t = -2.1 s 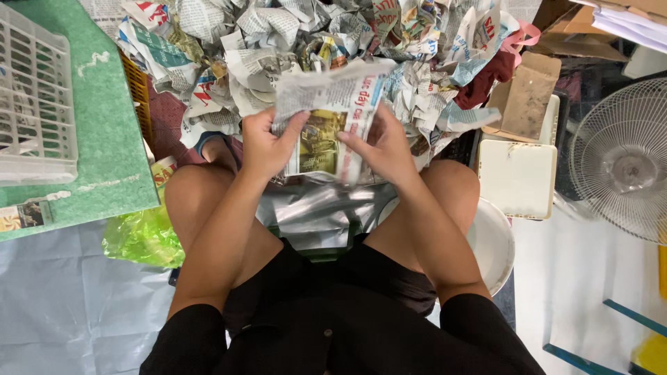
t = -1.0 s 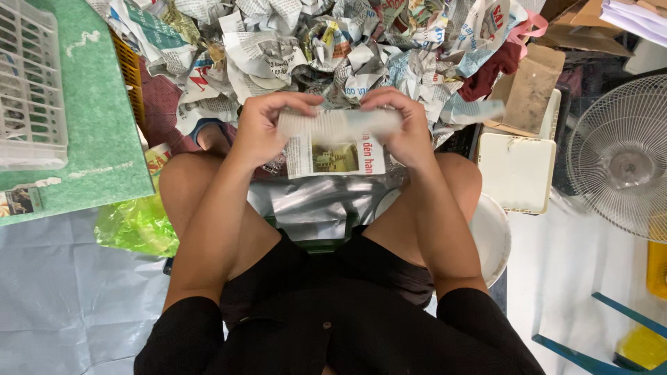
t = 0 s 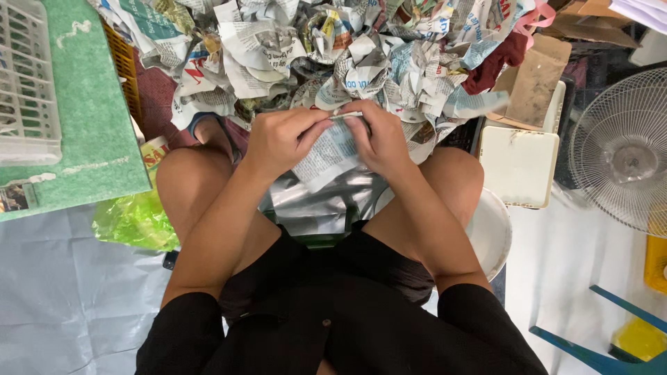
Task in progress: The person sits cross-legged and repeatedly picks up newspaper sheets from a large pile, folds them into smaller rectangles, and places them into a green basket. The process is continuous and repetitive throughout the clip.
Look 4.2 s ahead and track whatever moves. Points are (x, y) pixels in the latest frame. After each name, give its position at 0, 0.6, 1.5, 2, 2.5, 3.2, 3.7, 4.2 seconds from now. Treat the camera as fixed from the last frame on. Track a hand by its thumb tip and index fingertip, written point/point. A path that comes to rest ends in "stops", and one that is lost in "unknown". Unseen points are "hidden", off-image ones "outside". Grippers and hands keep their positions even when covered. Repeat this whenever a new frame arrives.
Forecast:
newspaper sheet with red headline: (328, 151) (353, 136) (349, 166) (335, 104) (335, 131) (337, 118) (334, 120) (332, 125)
left hand: (330, 124)/(324, 116) (316, 119)/(301, 119) (344, 154)/(338, 141) (327, 114)/(325, 106) (317, 116)/(319, 104) (299, 110)/(313, 86) (312, 103)/(317, 90) (318, 110)/(319, 98)
right hand: (348, 116)/(346, 109) (396, 91)/(389, 91) (361, 127)/(359, 121) (351, 122)/(352, 100) (355, 122)/(360, 110) (353, 113)/(370, 109) (350, 110)/(348, 96) (350, 114)/(349, 104)

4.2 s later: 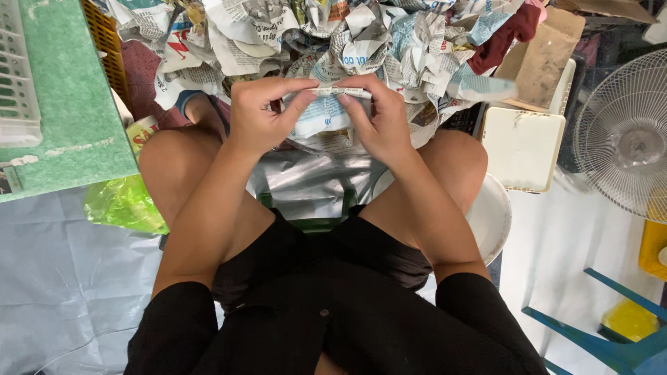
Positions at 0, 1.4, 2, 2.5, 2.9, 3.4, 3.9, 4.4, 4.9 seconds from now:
newspaper sheet with red headline: (325, 108) (326, 113) (327, 102) (310, 109) (121, 123) hidden hidden hidden hidden
left hand: (310, 92)/(311, 79) (299, 107)/(309, 109) (299, 99)/(308, 81) (284, 100)/(289, 88) (78, 138)/(67, 127) outside (108, 63)/(110, 44) (272, 74)/(267, 47) (245, 56)/(239, 25)
right hand: (344, 97)/(343, 86) (348, 109)/(338, 108) (339, 102)/(334, 94) (321, 112)/(319, 115) (279, 154)/(276, 150) (243, 236)/(238, 234) (247, 225)/(239, 222) (287, 177)/(278, 173) (294, 173)/(286, 171)

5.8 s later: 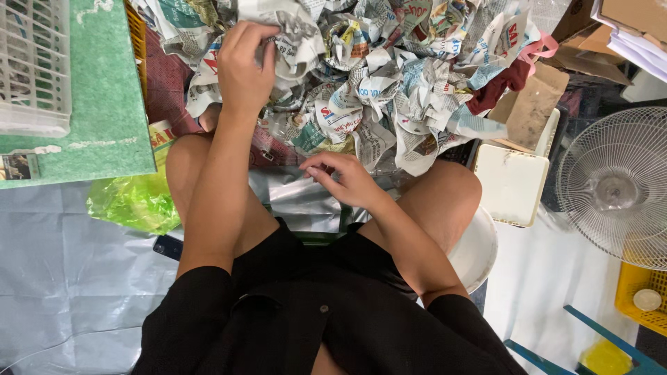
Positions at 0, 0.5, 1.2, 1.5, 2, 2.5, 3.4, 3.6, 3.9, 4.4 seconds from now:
newspaper sheet with blue headline: (286, 37) (296, 45) (286, 47) (333, 52) (303, 64) (281, 74) (322, 199) (318, 204) (310, 178) (328, 181)
cream ceramic cup: hidden (313, 50) outside outside outside hidden hidden hidden hidden hidden
left hand: (270, 44)/(272, 32) (282, 58)/(281, 43) (252, 48)/(257, 33) (295, 68)/(297, 58) (294, 67)/(298, 64) (270, 55)/(271, 53) (310, 133)/(306, 133) (296, 123)/(295, 126) (261, 103)/(267, 97) (299, 139)/(301, 137)
right hand: (311, 171)/(304, 166) (309, 110)/(307, 76) outside outside outside outside (362, 143)/(361, 146) (358, 142)/(355, 137) (331, 155)/(332, 152) (364, 140)/(360, 133)

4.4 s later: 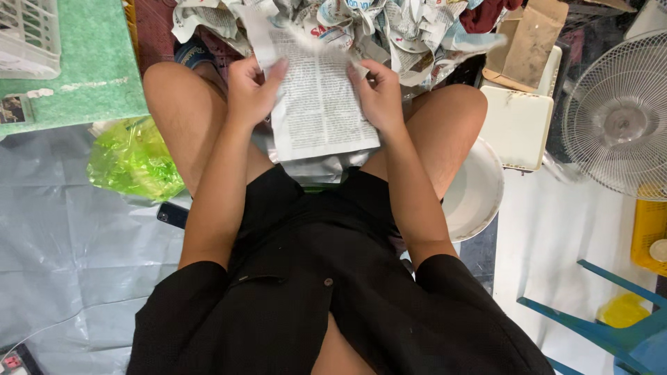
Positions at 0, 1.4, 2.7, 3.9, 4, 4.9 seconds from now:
newspaper sheet with blue headline: (316, 94) (315, 95) (327, 126) (332, 66) (326, 66) (326, 101)
left hand: (286, 65)/(288, 66) (261, 76)/(278, 75) (329, 95)/(319, 90) (300, 62)/(298, 57) (297, 63)/(297, 60) (290, 84)/(292, 87)
right hand: (355, 73)/(350, 67) (347, 68)/(362, 40) (350, 89)/(349, 82) (370, 76)/(378, 51) (354, 85)/(356, 70) (373, 78)/(371, 91)

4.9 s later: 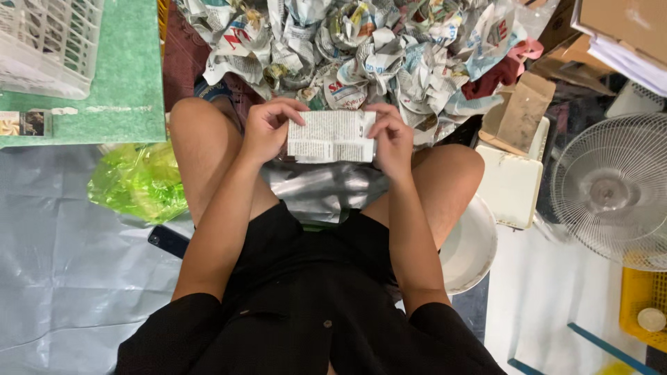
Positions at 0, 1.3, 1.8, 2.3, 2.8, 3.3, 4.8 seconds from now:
newspaper sheet with blue headline: (331, 136) (344, 145) (334, 159) (352, 142) (337, 125) (337, 131) (337, 120)
left hand: (299, 119)/(301, 121) (328, 133)/(307, 137) (339, 136)/(333, 133) (329, 135)/(322, 135) (331, 120)/(329, 110) (313, 118)/(319, 120) (324, 120)/(322, 109)
right hand: (375, 120)/(373, 132) (374, 115)/(372, 113) (347, 128)/(346, 125) (384, 109)/(380, 107) (353, 124)/(366, 99) (357, 129)/(352, 137) (345, 127)/(349, 113)

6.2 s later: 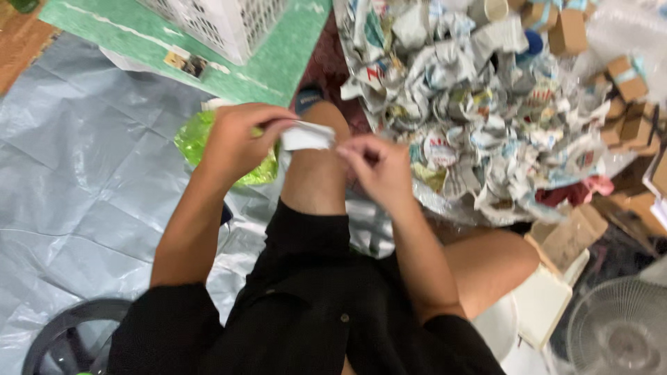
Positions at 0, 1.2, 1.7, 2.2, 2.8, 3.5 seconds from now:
left hand: (288, 121)/(287, 113) outside (376, 92)/(383, 81) (359, 132)/(375, 105) (388, 128)/(396, 122) (428, 119)/(440, 110)
right hand: (343, 153)/(345, 151) (339, 175)/(324, 171) (383, 179)/(374, 171) (386, 184)/(381, 177) (383, 189)/(380, 180) (389, 185)/(386, 176)

